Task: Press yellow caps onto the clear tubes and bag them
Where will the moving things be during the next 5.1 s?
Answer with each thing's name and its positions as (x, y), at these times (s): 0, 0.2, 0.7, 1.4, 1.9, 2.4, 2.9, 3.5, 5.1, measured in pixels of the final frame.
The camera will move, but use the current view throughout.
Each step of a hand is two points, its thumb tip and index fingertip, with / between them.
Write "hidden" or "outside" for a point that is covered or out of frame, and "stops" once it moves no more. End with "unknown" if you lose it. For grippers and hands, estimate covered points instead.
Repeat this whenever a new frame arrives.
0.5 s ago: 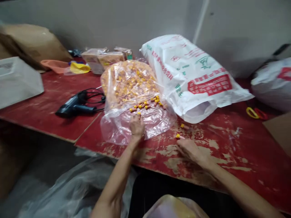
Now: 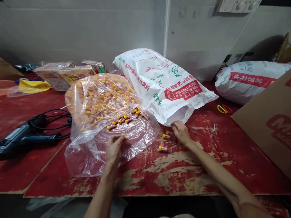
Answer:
yellow-capped tube: hidden (137, 148) (148, 156) (164, 164) (163, 167) (160, 153) (170, 143) stops
yellow-capped tube: hidden hidden hidden hidden hidden hidden (126, 144) (167, 157) (171, 146)
left hand: (125, 135)/(123, 136) (136, 148)/(132, 150) (147, 156)/(143, 156) (162, 161)/(160, 159) (161, 164)/(166, 163) (113, 129)/(116, 127) (130, 141)/(127, 140) (166, 158)/(164, 154) (144, 148)/(141, 147)
right hand: (173, 126)/(170, 126) (167, 115)/(166, 113) (175, 126)/(174, 122) (172, 162)/(167, 160) (168, 162)/(172, 166) (165, 157)/(163, 156) (181, 111)/(183, 109) (173, 160)/(168, 155) unknown

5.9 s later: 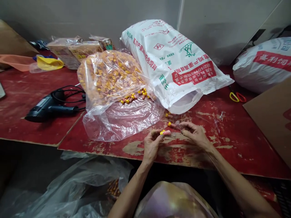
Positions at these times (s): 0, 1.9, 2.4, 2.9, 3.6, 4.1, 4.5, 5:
yellow-capped tube: hidden hidden (151, 123) (170, 134) (169, 140) (177, 143) (177, 138) (176, 131)
left hand: (164, 135)/(161, 132) (132, 105)/(133, 103) (150, 124)/(146, 122) (169, 136)/(164, 133) (168, 141)/(166, 138) (172, 151)/(178, 149) (139, 115)/(142, 114) (130, 100)/(131, 101)

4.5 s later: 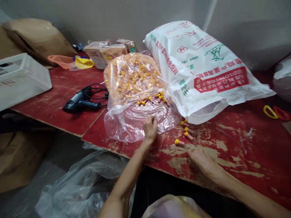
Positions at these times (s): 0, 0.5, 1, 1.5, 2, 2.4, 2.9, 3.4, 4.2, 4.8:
yellow-capped tube: (192, 151) (193, 143) stops
yellow-capped tube: hidden hidden (159, 125) (185, 142) (192, 151) (196, 141) (200, 132) stops
yellow-capped tube: hidden hidden hidden hidden hidden hidden (146, 115) (172, 142) (190, 166) (183, 148)
left hand: (154, 119)/(157, 119) (146, 103)/(147, 104) (160, 128)/(157, 125) (186, 144)/(183, 140) (191, 157)/(195, 151) (141, 111)/(144, 109) (147, 114)/(145, 112) (170, 142)/(167, 138) (189, 163)/(193, 165) (153, 127)/(154, 124)
right hand: (190, 154)/(185, 154) (196, 145)/(194, 144) (207, 107)/(209, 104) (196, 149)/(189, 139) (192, 153)/(189, 153) (201, 142)/(203, 148) (205, 116)/(204, 120) unknown

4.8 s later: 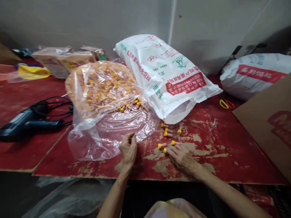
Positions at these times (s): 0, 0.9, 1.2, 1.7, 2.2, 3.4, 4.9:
yellow-capped tube: hidden (122, 117) (132, 129) (165, 144) (170, 152) (178, 140) (178, 140)
left hand: (134, 135)/(136, 133) (123, 117)/(124, 115) (133, 128)/(131, 127) (166, 148)/(161, 144) (167, 156)/(167, 150) (131, 111)/(128, 111) (139, 111)/(141, 110)

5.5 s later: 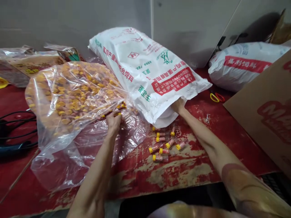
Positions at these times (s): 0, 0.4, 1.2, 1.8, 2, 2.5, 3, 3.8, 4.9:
yellow-capped tube: (164, 151) (164, 151) (164, 151) (164, 151) (164, 151) (164, 151) (164, 151) (164, 151) (160, 158)
yellow-capped tube: (158, 158) (158, 158) (158, 158) (158, 158) (158, 158) (158, 158) (158, 158) (180, 169) hidden
yellow-capped tube: (181, 146) (181, 146) (181, 146) (181, 146) (181, 146) (191, 157) (184, 158) (153, 187) outside
yellow-capped tube: (119, 114) (138, 144) hidden hidden (177, 178) (170, 187) (167, 188) (147, 197) outside
left hand: (122, 116)/(122, 113) (136, 144)/(133, 143) (188, 176)/(190, 171) (180, 171)/(179, 168) (179, 179)/(178, 175) (164, 178)/(170, 173) (159, 175)/(168, 172) (154, 186)/(154, 177) outside
right hand: (172, 103)/(172, 101) (175, 135)/(172, 131) (196, 169)/(199, 174) (196, 167)/(198, 168) (188, 181)/(180, 172) (191, 159)/(193, 159) (184, 161)/(187, 162) (180, 168)/(182, 167) (163, 159)/(166, 152)

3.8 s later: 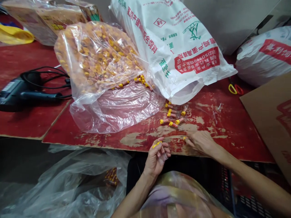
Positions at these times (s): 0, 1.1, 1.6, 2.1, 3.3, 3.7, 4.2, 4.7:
yellow-capped tube: (165, 122) (165, 122) (165, 122) (165, 122) (165, 122) (164, 122) (163, 131) (163, 141)
yellow-capped tube: (174, 125) (173, 124) (187, 137) hidden (167, 145) (158, 147) (158, 147) (153, 144)
yellow-capped tube: (180, 121) (180, 121) (180, 121) (180, 121) hidden (163, 145) (163, 145) (157, 144)
yellow-capped tube: (160, 147) (96, 182) hidden hidden hidden hidden hidden hidden
yellow-capped tube: (156, 150) (89, 192) hidden hidden hidden hidden hidden hidden
left hand: (163, 143)/(163, 139) (92, 182)/(92, 177) (112, 171)/(109, 176) (165, 142)/(167, 143) (165, 136)/(168, 137) (162, 141)/(162, 137) (165, 142)/(165, 138) (160, 139)/(161, 133)
right hand: (185, 138)/(187, 139) (172, 129)/(174, 124) (186, 136)/(187, 137) unknown

